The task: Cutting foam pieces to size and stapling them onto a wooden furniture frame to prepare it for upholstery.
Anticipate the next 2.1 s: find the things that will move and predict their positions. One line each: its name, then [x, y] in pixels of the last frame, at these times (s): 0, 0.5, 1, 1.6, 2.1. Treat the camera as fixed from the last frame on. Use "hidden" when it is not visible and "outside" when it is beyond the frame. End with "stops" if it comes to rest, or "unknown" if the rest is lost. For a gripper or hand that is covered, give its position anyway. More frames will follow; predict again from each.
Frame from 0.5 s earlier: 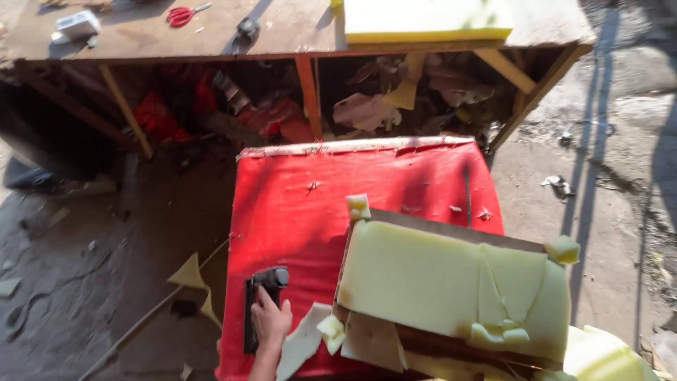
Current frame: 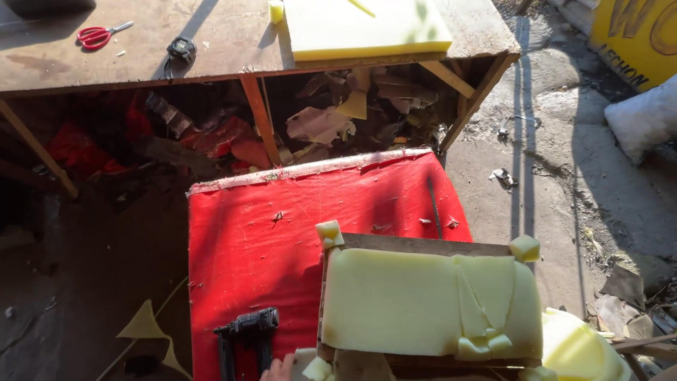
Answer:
pale ragged foam scrap: [270, 361] [251, 337] [157, 272] outside outside

